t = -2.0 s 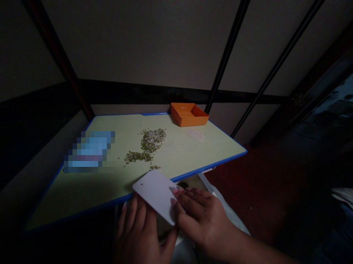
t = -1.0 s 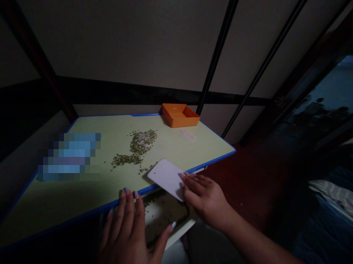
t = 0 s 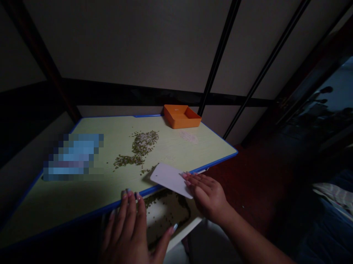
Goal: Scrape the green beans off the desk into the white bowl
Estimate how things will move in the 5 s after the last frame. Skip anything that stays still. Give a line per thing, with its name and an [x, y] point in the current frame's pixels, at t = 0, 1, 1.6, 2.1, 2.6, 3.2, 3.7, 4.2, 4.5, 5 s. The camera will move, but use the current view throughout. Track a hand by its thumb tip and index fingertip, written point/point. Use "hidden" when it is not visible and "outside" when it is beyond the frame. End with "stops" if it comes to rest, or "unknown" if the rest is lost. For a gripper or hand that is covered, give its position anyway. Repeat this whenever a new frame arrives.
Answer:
white plastic scraper: [172, 180] [185, 151] [189, 140] [176, 172] [186, 152] [189, 142] [177, 146] [176, 151] [175, 152] [174, 153]
right hand: [192, 188]/[185, 187] [196, 159]/[192, 157] [200, 150]/[196, 149] [196, 178]/[186, 177] [202, 161]/[191, 155] [200, 150]/[195, 148] [188, 145]/[189, 143] [187, 147]/[187, 145] [186, 148]/[186, 146] [185, 150]/[185, 148]

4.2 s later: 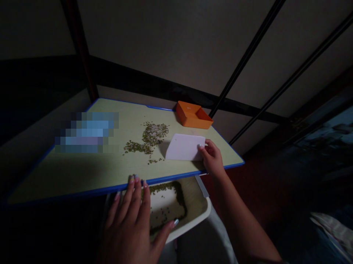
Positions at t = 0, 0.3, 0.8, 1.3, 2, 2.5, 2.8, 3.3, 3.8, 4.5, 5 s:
left hand: [172, 220]/[149, 185] [172, 222]/[150, 187] [173, 221]/[149, 186] [168, 223]/[147, 186] [167, 224]/[147, 186] stops
right hand: [198, 146]/[197, 144] [196, 147]/[196, 145] [195, 148]/[195, 146] [194, 149]/[195, 147] [194, 150]/[198, 152] [195, 150]/[201, 155] stops

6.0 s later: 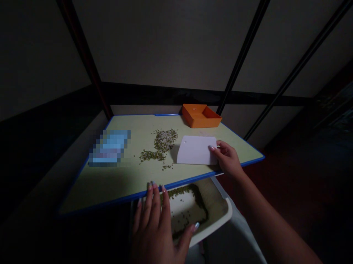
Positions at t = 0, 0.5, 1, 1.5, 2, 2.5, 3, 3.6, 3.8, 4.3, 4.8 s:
white plastic scraper: [197, 150] [196, 150] [197, 149] [197, 146] [212, 138] [194, 147] [209, 141] [192, 150] stops
right hand: [209, 147]/[211, 149] [207, 148]/[209, 149] [209, 148]/[213, 150] [206, 146]/[213, 149] [217, 141]/[222, 146] [203, 147]/[211, 151] [213, 142]/[217, 149] [203, 147]/[205, 149] stops

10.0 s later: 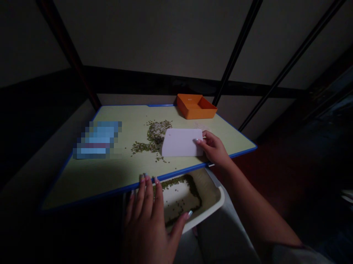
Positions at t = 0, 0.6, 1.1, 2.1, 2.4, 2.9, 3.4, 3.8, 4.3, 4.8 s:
white plastic scraper: [183, 142] [183, 145] [182, 143] [181, 146] [180, 147] [176, 146] [175, 148] [174, 151] [174, 154] [175, 154]
right hand: [195, 140]/[200, 142] [195, 140]/[199, 142] [194, 140]/[198, 141] [193, 143]/[197, 144] [192, 143]/[199, 146] [188, 145]/[196, 147] [186, 145]/[190, 146] [185, 148]/[187, 147] [185, 150]/[189, 151] [185, 151]/[193, 152]

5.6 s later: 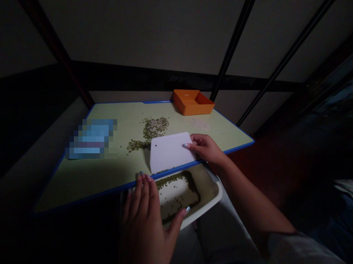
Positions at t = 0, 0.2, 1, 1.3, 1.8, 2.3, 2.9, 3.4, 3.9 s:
white plastic scraper: [172, 151] [172, 151] [174, 146] [189, 128] [186, 155] [179, 161] [178, 160] [170, 164] [166, 162]
right hand: [182, 147]/[190, 149] [183, 147]/[191, 149] [188, 141]/[194, 144] [203, 133]/[202, 132] [204, 160]/[206, 166] [197, 166]/[191, 169] [197, 168]/[188, 168] [192, 171]/[182, 173] [187, 171]/[179, 170]

